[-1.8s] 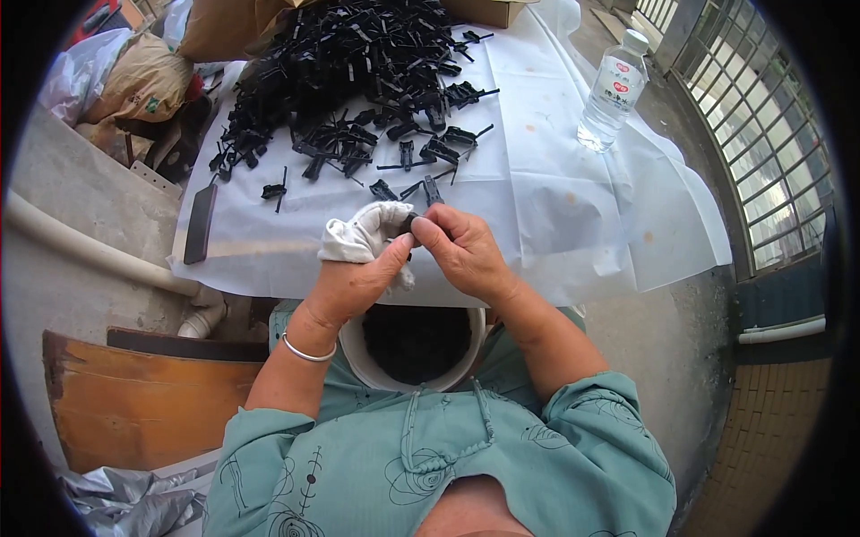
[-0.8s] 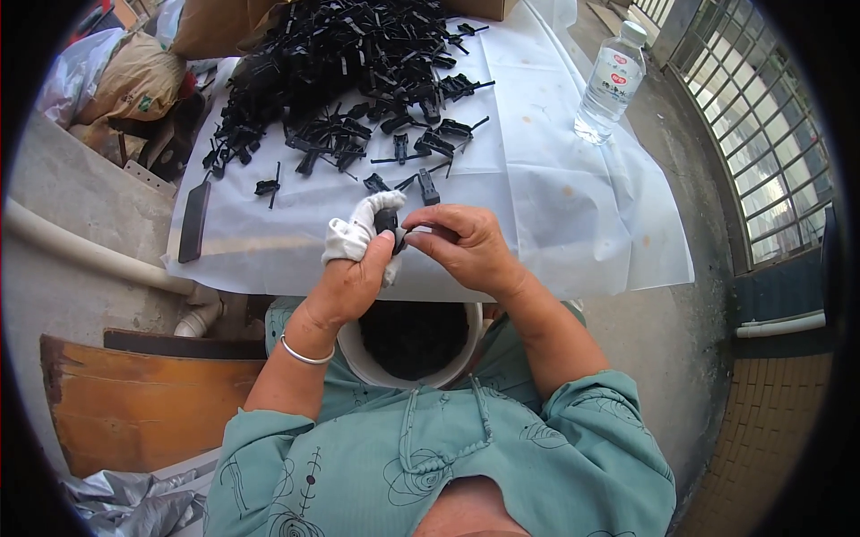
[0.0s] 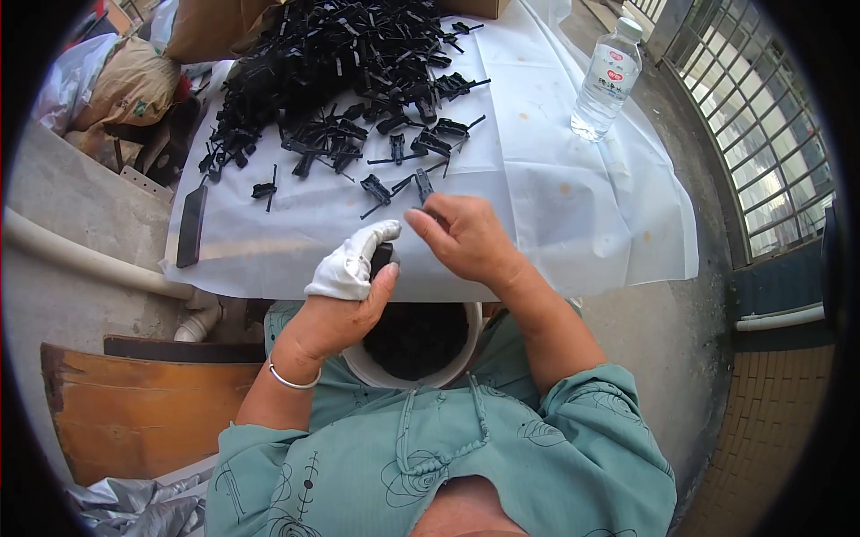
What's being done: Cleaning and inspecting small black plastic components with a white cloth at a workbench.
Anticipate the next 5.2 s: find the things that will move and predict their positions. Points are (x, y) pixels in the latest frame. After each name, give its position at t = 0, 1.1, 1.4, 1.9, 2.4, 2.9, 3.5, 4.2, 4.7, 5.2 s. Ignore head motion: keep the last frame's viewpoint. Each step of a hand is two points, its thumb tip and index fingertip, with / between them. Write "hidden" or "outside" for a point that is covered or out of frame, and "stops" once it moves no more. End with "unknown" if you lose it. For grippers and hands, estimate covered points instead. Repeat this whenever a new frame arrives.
small metal trimming blade: (433, 215) hidden hidden (411, 231) (420, 213) (429, 195) hidden hidden (414, 225) (418, 228)
black plastic clip: (425, 185) (398, 222) (394, 226) (370, 219) (390, 230) (395, 282) hidden hidden hidden hidden
black plastic clip: (376, 189) (376, 189) (376, 189) (376, 189) (376, 189) (376, 189) (414, 213) (397, 221) (372, 213) (393, 226)
left hand: (388, 266)/(393, 236) (400, 237)/(398, 208) (395, 243)/(392, 215) (378, 222)/(378, 195) (394, 240)/(403, 216) (388, 255)/(388, 231) (408, 230)/(411, 202) (394, 237)/(394, 206) (379, 217)/(380, 189) (397, 241)/(406, 218)
right hand: (412, 219)/(430, 220) (409, 223)/(412, 230) (399, 226)/(403, 238) (413, 237)/(411, 225) (402, 236)/(411, 245) (423, 209)/(431, 204) (410, 212)/(418, 222) (399, 222)/(395, 246) (416, 229)/(418, 221) (405, 232)/(412, 246)

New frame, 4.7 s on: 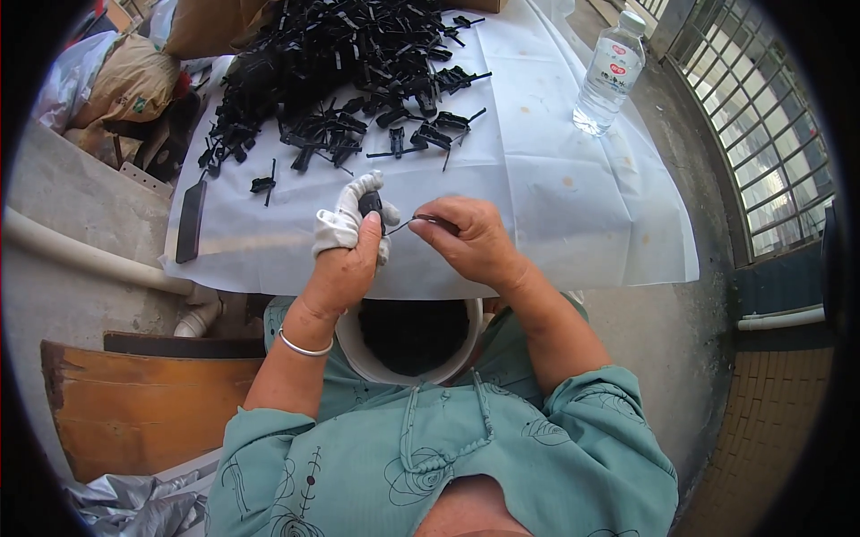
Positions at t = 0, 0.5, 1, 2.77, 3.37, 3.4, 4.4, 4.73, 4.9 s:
small metal trimming blade: (414, 220) (418, 223) (422, 227) (436, 252) (413, 272) (414, 271) hidden hidden hidden
black plastic clip: (371, 208) (392, 221) hidden hidden hidden hidden hidden hidden hidden
left hand: (378, 212)/(380, 184) (396, 236)/(405, 214) (340, 188)/(331, 162) (412, 233)/(409, 228) (409, 237)/(411, 233) (409, 238)/(412, 230) (412, 249)/(409, 222) stops
right hand: (416, 224)/(418, 216) (405, 228)/(412, 242) (423, 225)/(440, 248) (430, 261)/(429, 245) (409, 284)/(406, 272) (408, 282)/(405, 269) (421, 248)/(419, 254) stops

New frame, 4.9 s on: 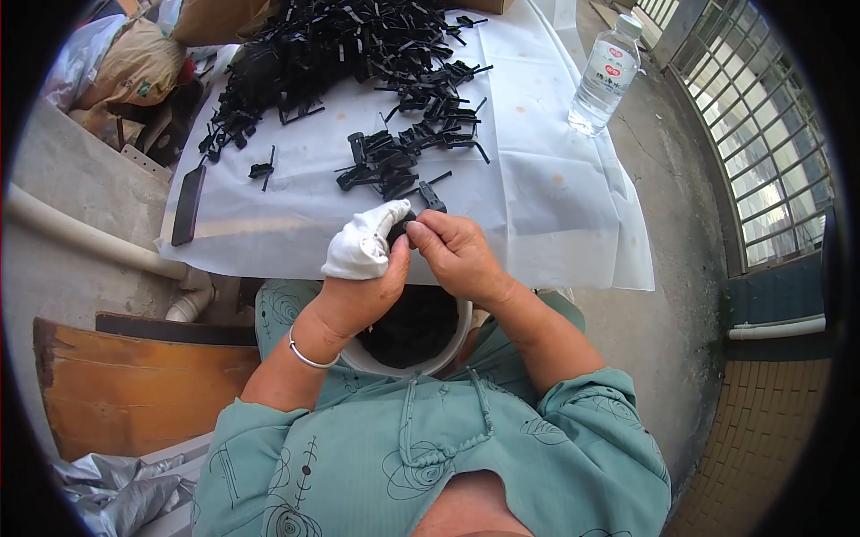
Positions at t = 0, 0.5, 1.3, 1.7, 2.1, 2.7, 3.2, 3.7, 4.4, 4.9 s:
black plastic clip: (400, 228) (379, 212) (393, 240) hidden hidden hidden hidden hidden hidden hidden
black plastic clip: (431, 197) (431, 197) (431, 197) (432, 197) (406, 218) (404, 229) (390, 236) (363, 216) (378, 241) hidden
black plastic clip: hidden hidden hidden hidden hidden hidden hidden hidden (396, 184) (405, 202)
left hand: (402, 240)/(404, 211) (387, 220)/(389, 191) (398, 256)/(402, 227) (367, 206)/(379, 201) (404, 218)/(406, 200) (406, 244)/(406, 214) (395, 247)/(394, 219) (379, 228)/(377, 197) (385, 254)/(388, 227) (363, 217)/(366, 205)
right hand: (407, 233)/(416, 246) (419, 240)/(418, 220) (403, 239)/(414, 251) (440, 216)/(448, 198) (411, 253)/(412, 227) (409, 233)/(413, 248) (397, 233)/(401, 252) (408, 240)/(411, 232) (385, 244)/(396, 255) (414, 227)/(425, 226)

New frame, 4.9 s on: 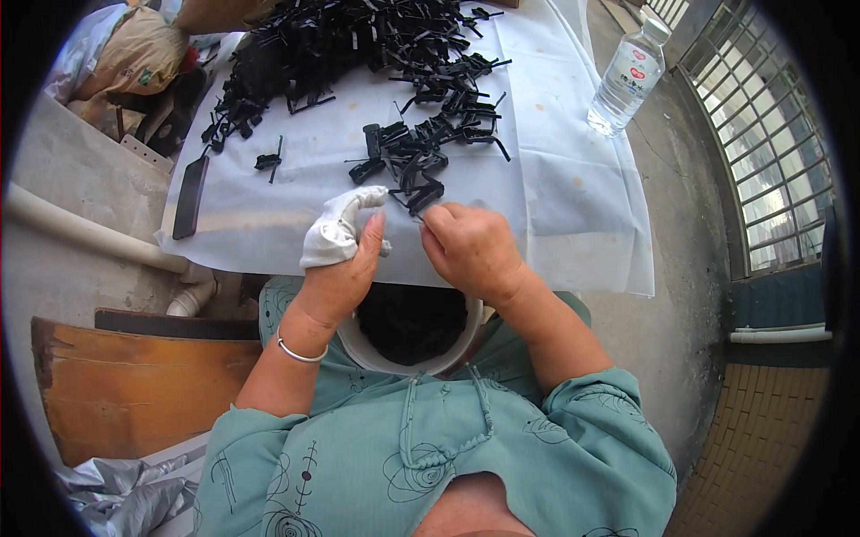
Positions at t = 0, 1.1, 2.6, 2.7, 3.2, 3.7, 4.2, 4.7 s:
small metal trimming blade: hidden hidden (436, 221) (437, 203) (427, 214) (418, 224) hidden hidden
black plastic clip: (425, 197) (433, 208) (412, 217) (414, 214) (408, 234) hidden hidden hidden
black plastic clip: hidden (429, 175) (429, 175) (429, 175) (429, 175) (403, 196) (427, 211) (413, 218)
left hand: (380, 212)/(382, 199) (427, 219)/(432, 196) (407, 218)/(416, 188) (415, 232)/(428, 207) (410, 246)/(413, 223) (409, 200)/(395, 172) (421, 227)/(420, 201) (421, 224)/(412, 191)
right hand: (431, 223)/(443, 223) (428, 204)/(439, 219) (429, 229)/(434, 213) (427, 227)/(436, 218) (415, 233)/(425, 245) (440, 227)/(440, 223) (433, 210)/(437, 225) (427, 217)/(425, 226)

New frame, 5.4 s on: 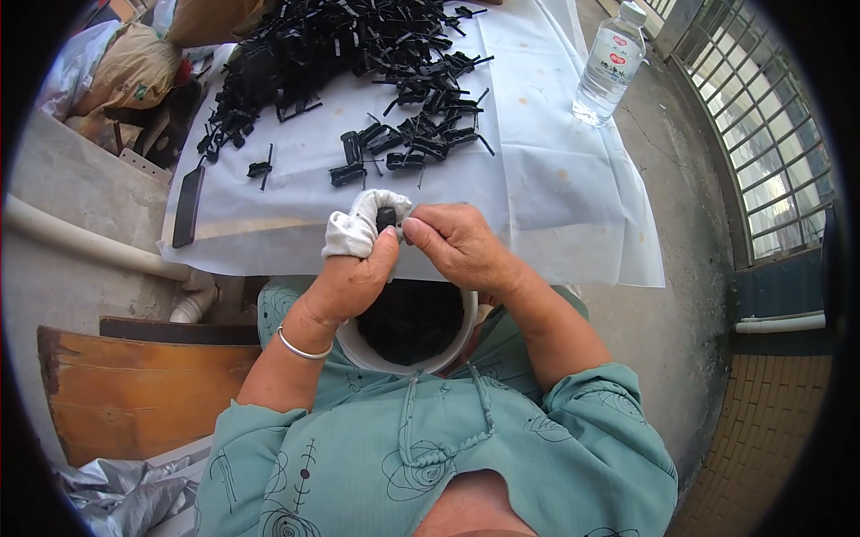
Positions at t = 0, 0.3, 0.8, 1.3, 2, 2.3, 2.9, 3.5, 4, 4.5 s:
small metal trimming blade: hidden hidden (411, 226) (408, 239) hidden hidden (419, 218) hidden hidden (434, 203)
black plastic clip: (387, 220) (388, 239) hidden hidden hidden hidden hidden hidden hidden hidden
black plastic clip: (348, 173) (348, 173) (354, 174) (383, 207) (416, 234) (404, 219) (377, 205) (398, 217) hidden hidden
black plastic clip: hidden hidden hidden hidden hidden hidden hidden (408, 156) (408, 156) (411, 212)
left hand: (393, 231)/(400, 207) (391, 244)/(393, 218) (351, 185)/(348, 165) (367, 191)/(375, 200) (413, 239)/(418, 208) (403, 237)/(403, 210) (385, 218)/(380, 186) (401, 230)/(407, 206) (379, 251)/(387, 223) (403, 228)/(413, 203)
right hand: (406, 225)/(414, 233) (400, 234)/(409, 250) (405, 237)/(418, 233) (399, 244)/(405, 236) (415, 213)/(424, 202) (408, 223)/(421, 234) (411, 225)/(414, 226) (403, 224)/(414, 236) (439, 164)/(449, 146) (422, 228)/(427, 198)

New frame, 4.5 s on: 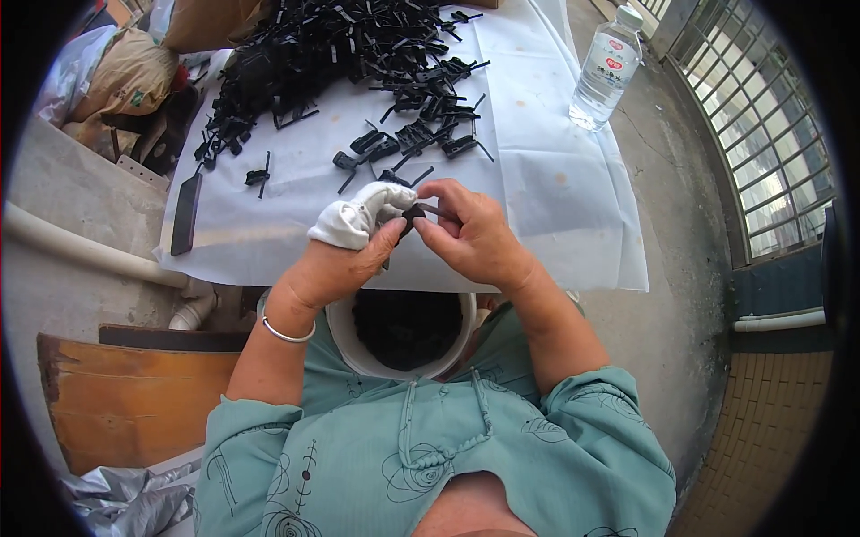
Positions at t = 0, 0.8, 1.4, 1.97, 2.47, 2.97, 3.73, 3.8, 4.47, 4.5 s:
small metal trimming blade: (433, 209) (424, 219) (417, 227) (405, 226) (399, 222) (393, 219) (403, 225) (414, 208) hidden hidden
black plastic clip: (410, 219) (396, 221) (390, 226) (386, 230) (380, 237) hidden hidden hidden hidden hidden
black plastic clip: (394, 180) (394, 180) (394, 180) (394, 180) (394, 180) (367, 193) (402, 247) (408, 239) (392, 221) (393, 221)
left hand: (402, 235)/(412, 210) (398, 233)/(396, 205) (390, 235)/(401, 201) (391, 243)/(401, 206) (385, 248)/(393, 224) (372, 204)/(363, 182) (397, 228)/(404, 210) (399, 233)/(407, 212) (401, 232)/(398, 199) (402, 232)/(399, 198)
right hand: (421, 235)/(425, 204) (399, 222)/(410, 239) (408, 234)/(411, 222) (398, 243)/(406, 246) (392, 243)/(404, 250) (412, 217)/(414, 209) (397, 233)/(404, 221) (402, 224)/(412, 208) (400, 221)/(400, 237) (399, 221)/(398, 238)

